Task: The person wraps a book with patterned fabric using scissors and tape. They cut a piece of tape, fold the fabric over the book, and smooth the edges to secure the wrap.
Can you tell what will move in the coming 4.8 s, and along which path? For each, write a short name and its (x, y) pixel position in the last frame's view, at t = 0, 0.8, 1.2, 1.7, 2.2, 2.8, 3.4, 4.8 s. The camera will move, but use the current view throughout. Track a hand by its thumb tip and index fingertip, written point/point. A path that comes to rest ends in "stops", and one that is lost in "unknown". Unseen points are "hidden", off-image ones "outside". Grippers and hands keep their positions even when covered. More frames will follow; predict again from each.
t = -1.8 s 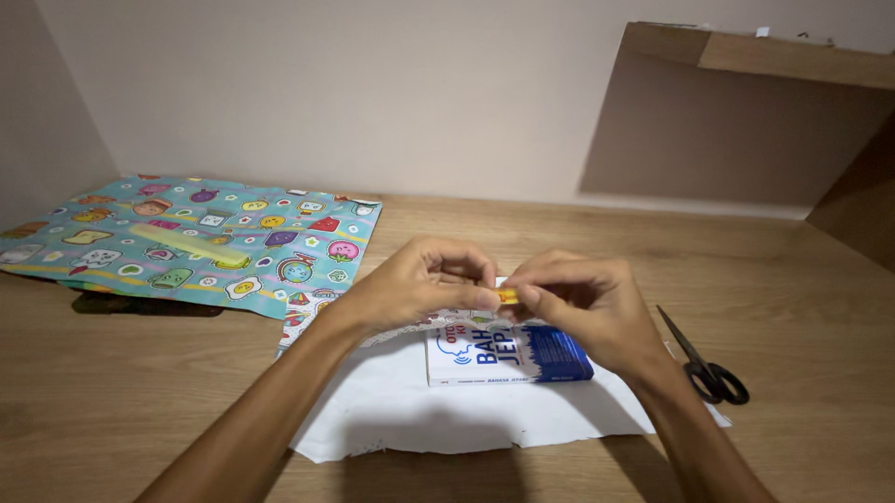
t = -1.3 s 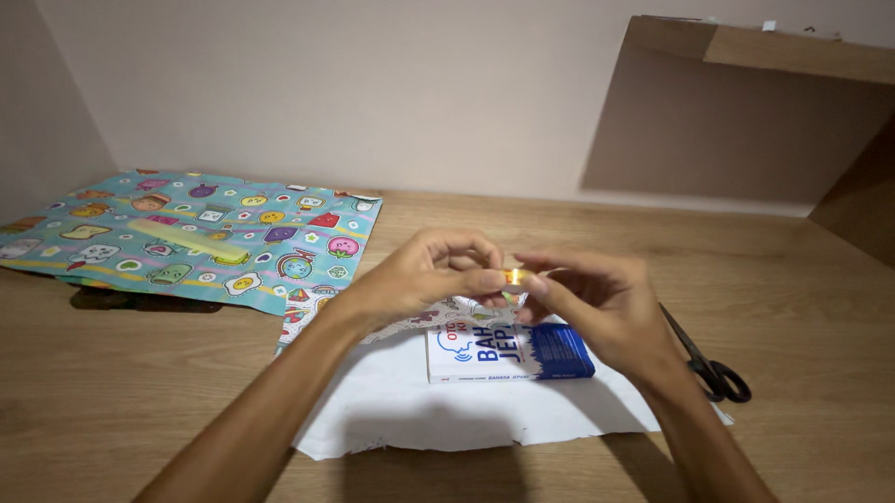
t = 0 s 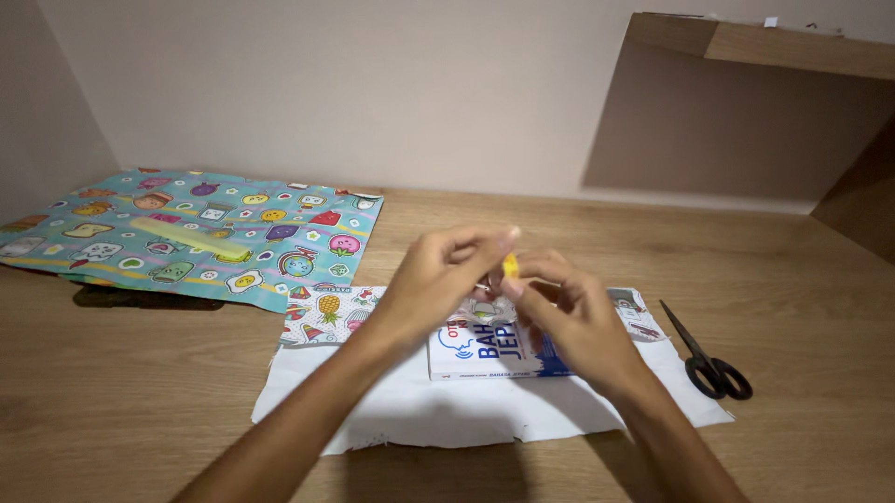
small yellow tape roll: (508, 268) (512, 271) (525, 260) (501, 270) (505, 276) (498, 252) (500, 251) (507, 260)
left hand: (505, 250)/(513, 259) (507, 245)/(513, 242) (490, 257)/(499, 247) (498, 249)/(506, 257) (495, 253)/(505, 260) (490, 236)/(487, 232) (509, 253)/(501, 230) (497, 240)/(518, 251)
right hand: (508, 286)/(497, 288) (522, 276)/(501, 276) (535, 285)/(516, 285) (508, 279)/(491, 274) (516, 284)/(497, 277) (518, 277)/(514, 253) (523, 271)/(521, 263) (526, 272)/(513, 250)

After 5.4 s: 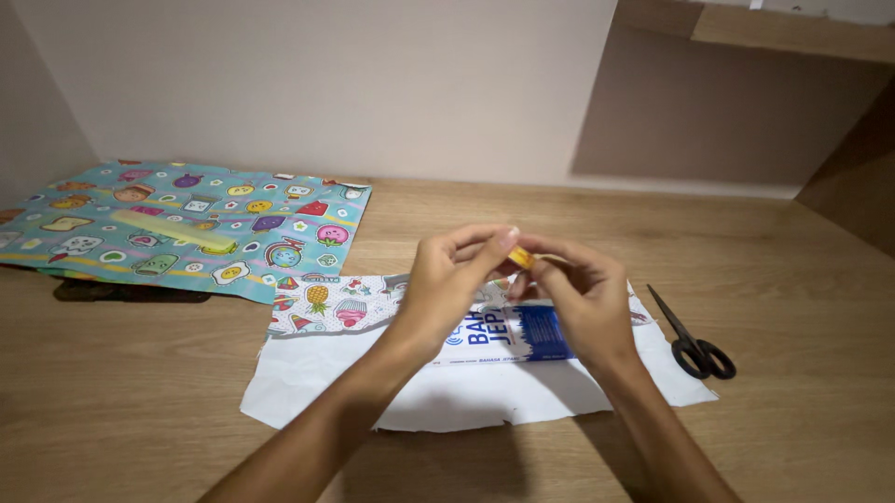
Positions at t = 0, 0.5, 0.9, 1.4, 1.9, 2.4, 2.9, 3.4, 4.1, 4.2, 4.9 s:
small yellow tape roll: (517, 260) (510, 259) (505, 253) (503, 262) (506, 244) (502, 259) (504, 260) (495, 259) (507, 267) (503, 266) (492, 268)
left hand: (507, 237)/(518, 238) (504, 243)/(510, 241) (489, 236)/(503, 241) (495, 246)/(508, 245) (505, 257)/(495, 242) (498, 244)/(505, 243) (490, 242)/(501, 241) (485, 241)/(498, 242) (487, 244)/(504, 245) (486, 244)/(504, 249) (472, 246)/(495, 253)
right hand: (533, 264)/(518, 244) (515, 263)/(511, 249) (521, 265)/(508, 244) (514, 268)/(504, 255) (530, 242)/(507, 249) (502, 269)/(489, 256) (510, 272)/(495, 259) (504, 273)/(490, 261) (521, 272)/(500, 258) (516, 274)/(496, 260) (507, 281)/(491, 262)

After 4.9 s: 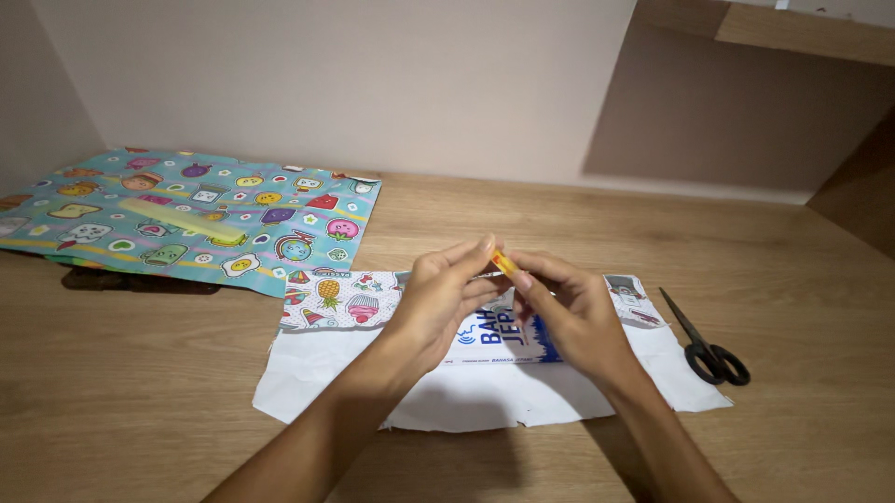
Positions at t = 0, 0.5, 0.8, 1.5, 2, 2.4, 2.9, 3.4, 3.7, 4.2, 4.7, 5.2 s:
small yellow tape roll: (503, 264) (505, 266) (506, 266) (501, 264) (505, 268) (505, 267) (504, 267) (505, 260) (504, 247) (493, 255) (501, 266) (487, 245)
left hand: (484, 242)/(506, 249) (488, 246)/(507, 253) (491, 246)/(509, 252) (487, 242)/(506, 255) (493, 247)/(510, 260) (491, 246)/(510, 264) (488, 244)/(506, 265) (488, 241)/(498, 245) (494, 250)/(500, 225) (500, 252)/(505, 246) (497, 242)/(501, 237) (484, 234)/(482, 220)
right hand: (518, 278)/(502, 258) (514, 280)/(502, 262) (517, 279)/(504, 262) (515, 280)/(503, 262) (515, 284)/(509, 265) (515, 284)/(507, 265) (518, 285)/(507, 265) (513, 273)/(512, 252) (531, 253)/(502, 257) (507, 279)/(492, 265) stops

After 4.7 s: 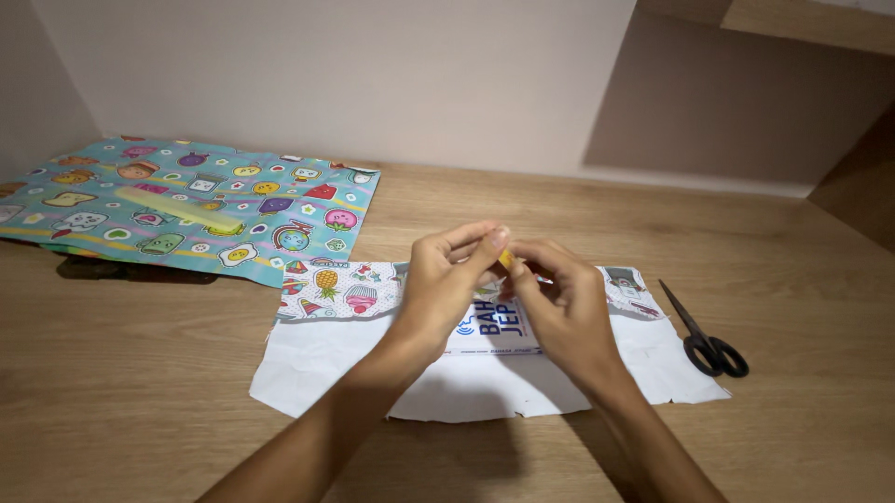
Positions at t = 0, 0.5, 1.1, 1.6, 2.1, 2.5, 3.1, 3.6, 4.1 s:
small yellow tape roll: (503, 257) (489, 235) (497, 232) (497, 238) (509, 262) (491, 267) (505, 308) (519, 312) (535, 317)
left hand: (500, 233)/(503, 228) (486, 225)/(484, 210) (506, 243)/(495, 207) (506, 246)/(499, 213) (499, 242)/(508, 245) (516, 260)/(498, 281) (519, 304)/(544, 293) (534, 306)/(567, 303) (549, 309)/(572, 292)
right hand: (513, 268)/(499, 254) (514, 264)/(513, 238) (512, 259)/(514, 247) (513, 265)/(508, 261) (539, 273)/(531, 276) (540, 284)/(534, 290) (570, 296)/(564, 302) (588, 301)/(576, 310) (714, 345)/(722, 346)

